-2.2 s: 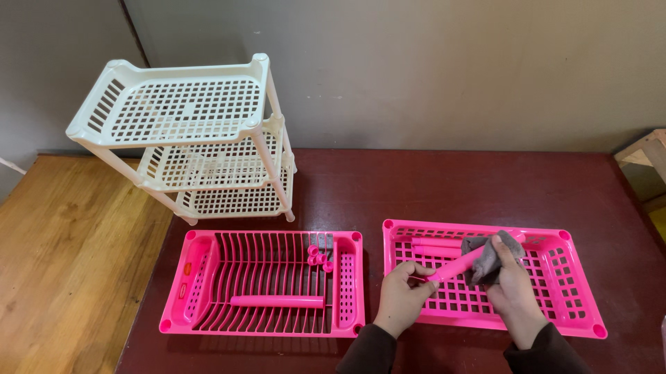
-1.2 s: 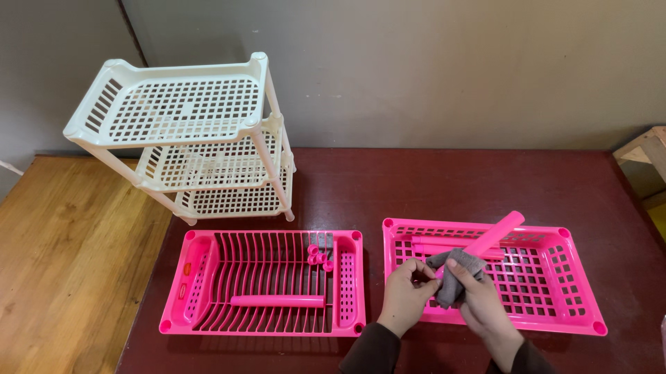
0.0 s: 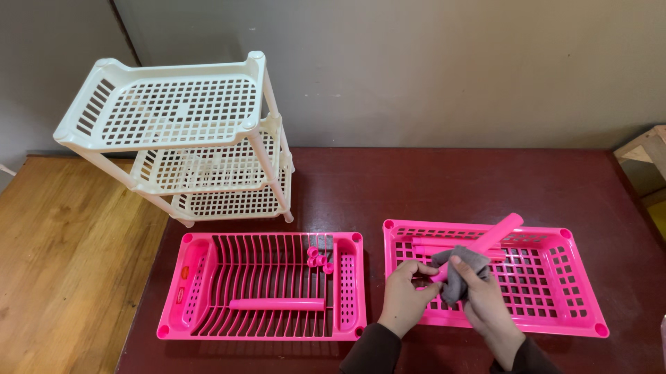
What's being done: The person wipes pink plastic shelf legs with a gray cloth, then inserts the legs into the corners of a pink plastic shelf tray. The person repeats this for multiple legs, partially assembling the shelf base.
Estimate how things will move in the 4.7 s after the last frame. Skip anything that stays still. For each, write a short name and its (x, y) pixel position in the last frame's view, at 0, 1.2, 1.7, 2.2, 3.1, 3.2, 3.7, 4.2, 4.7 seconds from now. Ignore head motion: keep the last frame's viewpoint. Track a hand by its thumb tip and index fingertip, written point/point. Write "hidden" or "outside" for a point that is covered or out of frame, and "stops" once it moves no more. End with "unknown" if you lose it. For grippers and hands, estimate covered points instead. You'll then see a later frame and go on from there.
gray cloth: (461, 271) (459, 274) (471, 269) (482, 267) (469, 271) (491, 263) (443, 278) (449, 279) (483, 265)
pink plastic shelf leg: (476, 249) (480, 248) (480, 254) (473, 263) (472, 262) (468, 265) (463, 253) (466, 256) (470, 266)
left hand: (440, 286)/(434, 272) (442, 284)/(430, 268) (444, 289)/(430, 273) (436, 291)/(422, 280) (428, 293)/(416, 283) (426, 294)/(413, 284) (424, 292)/(419, 280) (430, 297)/(419, 289) (426, 297)/(414, 291)
right hand: (458, 261)/(450, 259) (455, 263)/(450, 260) (469, 260)/(464, 255) (485, 252)/(476, 249) (471, 257)/(463, 256) (497, 244)/(488, 242) (438, 268)/(433, 264) (451, 264)/(442, 263) (485, 249)/(475, 251)

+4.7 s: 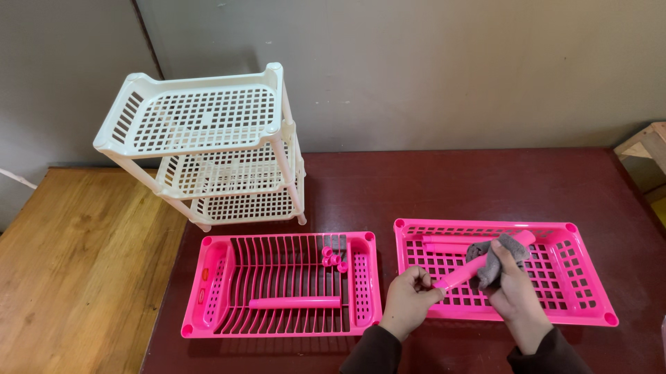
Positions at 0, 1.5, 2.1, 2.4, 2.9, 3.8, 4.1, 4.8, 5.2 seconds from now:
gray cloth: (495, 260) (521, 278) (531, 271) (533, 271) (528, 266) (355, 289) (352, 279) (347, 262) (325, 280)
pink plastic shelf leg: (482, 262) (467, 260) stops
pink plastic shelf leg: (296, 302) (296, 302) (296, 302) (296, 302) (296, 302) (292, 304) (287, 285) (318, 263) (323, 245)
left hand: (441, 292)/(429, 287) (430, 260)/(429, 248) (436, 270)/(425, 251) (438, 272)/(425, 249) (399, 261)/(396, 246) (253, 308)/(262, 297) (258, 297)/(259, 291) (297, 298)/(299, 292) (307, 285)/(304, 287)
right hand: (496, 244)/(487, 247) (515, 268)/(525, 261) (528, 261)/(537, 260) (528, 261)/(552, 260) (524, 259)/(533, 253) (348, 290)/(354, 277) (350, 272)/(352, 271) (352, 248)/(344, 248) (327, 272)/(324, 267)

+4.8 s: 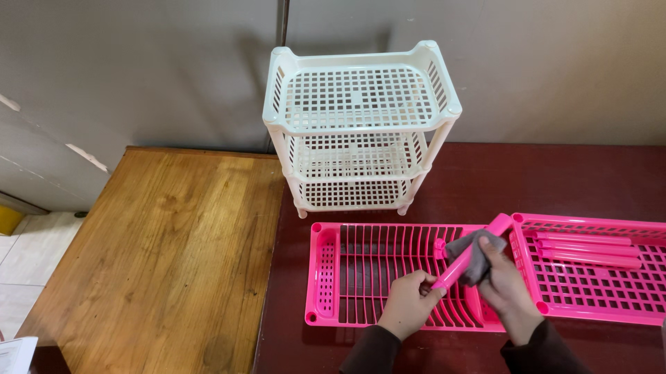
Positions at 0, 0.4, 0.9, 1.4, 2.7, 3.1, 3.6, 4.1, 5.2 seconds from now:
gray cloth: (476, 256) (456, 273) (487, 253) (507, 245) (503, 257) (484, 284) (534, 283) (590, 264) (565, 271)
pink plastic shelf leg: (469, 255) (473, 237) (470, 254) (476, 256) (482, 265) (510, 250) (563, 265) (569, 274) (611, 250)
left hand: (443, 290)/(440, 284) (445, 277)/(437, 279) (436, 275)/(431, 277) (439, 277)/(434, 278) (451, 283)/(444, 283) (473, 283)/(467, 283) (517, 301)/(506, 293) (529, 297)/(518, 288) (562, 286)/(554, 274)
right hand: (485, 241)/(469, 241) (460, 265)/(451, 259) (490, 241)/(476, 240) (515, 228)/(500, 228) (514, 242)/(505, 239) (488, 273)/(476, 271) (541, 270)/(525, 267) (605, 246)/(588, 245) (574, 260)/(558, 257)

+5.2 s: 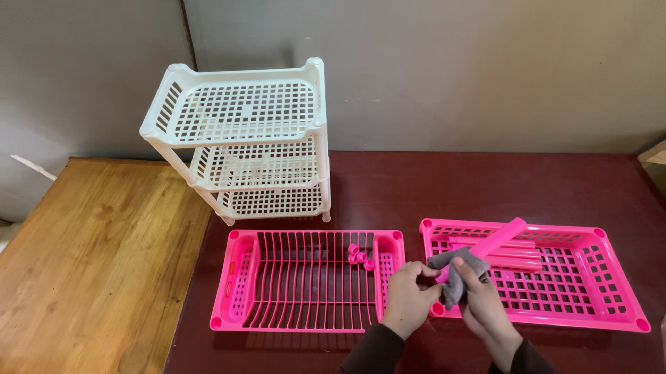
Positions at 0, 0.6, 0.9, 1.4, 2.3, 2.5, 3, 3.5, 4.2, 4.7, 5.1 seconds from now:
gray cloth: (458, 272) (457, 271) (491, 257) (505, 253) (450, 279) (468, 264) (463, 272) (495, 259) (474, 269) (493, 257) (474, 263)
pink plastic shelf leg: (481, 250) (479, 245) (475, 260) (480, 262) (471, 248) (469, 256) (481, 257) (473, 264) (478, 260) (472, 264) (471, 257)
left hand: (441, 286)/(435, 275) (445, 287)/(439, 275) (443, 290)/(437, 281) (445, 294)/(439, 286) (437, 292)/(430, 282) (437, 293)/(429, 284) (435, 285)/(431, 276) (434, 293)/(424, 288) (435, 289)/(425, 287) (431, 291)/(419, 287) (429, 292)/(417, 287)
right hand: (463, 261)/(455, 259) (460, 259)/(450, 258) (496, 241)/(483, 241) (512, 236)/(498, 239) (448, 267)/(441, 265) (475, 251)/(464, 251) (465, 262)/(457, 260) (499, 243)/(487, 243) (472, 258)/(465, 257) (497, 240)/(486, 242) (474, 247)/(460, 250)

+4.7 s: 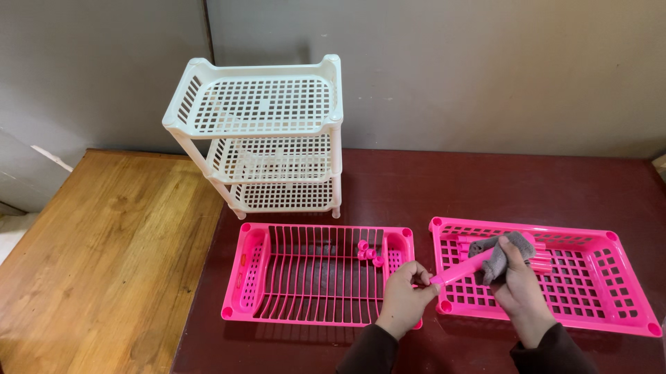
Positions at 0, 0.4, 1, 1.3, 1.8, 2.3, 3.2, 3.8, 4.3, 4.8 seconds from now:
gray cloth: (499, 256) (480, 261) (453, 275) (501, 253) (491, 257) (461, 271) (491, 252) (477, 253) (454, 255) (430, 261)
pink plastic shelf leg: (478, 262) (477, 255) (476, 250) (472, 262) (473, 260) (473, 252) (458, 260) (449, 261) (435, 259) (424, 254)
left hand: (437, 288)/(425, 283) (435, 289)/(423, 283) (437, 284)/(425, 275) (434, 288)/(420, 282) (434, 290)/(418, 284) (437, 291)/(420, 286) (423, 281)/(415, 270) (410, 286)/(396, 281) (398, 287)/(381, 284) (383, 286)/(367, 280)
right hand: (503, 238)/(492, 241) (480, 245)/(466, 248) (450, 263)/(441, 261) (510, 235)/(497, 235) (498, 241)/(488, 241) (466, 254)/(455, 256) (499, 236)/(486, 237) (482, 235)/(472, 237) (459, 234)/(448, 238) (434, 245)/(424, 247)

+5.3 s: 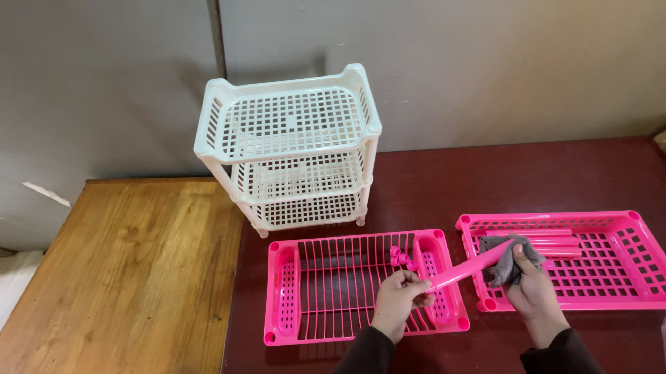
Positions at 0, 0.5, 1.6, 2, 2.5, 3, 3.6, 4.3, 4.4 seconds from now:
gray cloth: (511, 260) (563, 280) (584, 270) (529, 267) (430, 276) (418, 292) (414, 282) (445, 288) (444, 282)
pink plastic shelf leg: (470, 267) (511, 272) (533, 259) (539, 261) stops
left hand: (426, 282)/(420, 283) (475, 285)/(473, 281) (506, 284)/(495, 267) (542, 288)/(519, 265) (435, 289)/(422, 263) (426, 306)/(422, 289) (405, 278)/(405, 263) (439, 281)/(428, 263) (445, 279)/(439, 258)
right hand: (521, 248)/(510, 239) (561, 264)/(557, 260) (581, 257)/(592, 257) (516, 278)/(535, 257) (461, 313)/(458, 284) (458, 316)/(455, 294) (471, 318)/(463, 297) (450, 293)/(449, 281) (450, 300)/(448, 281)

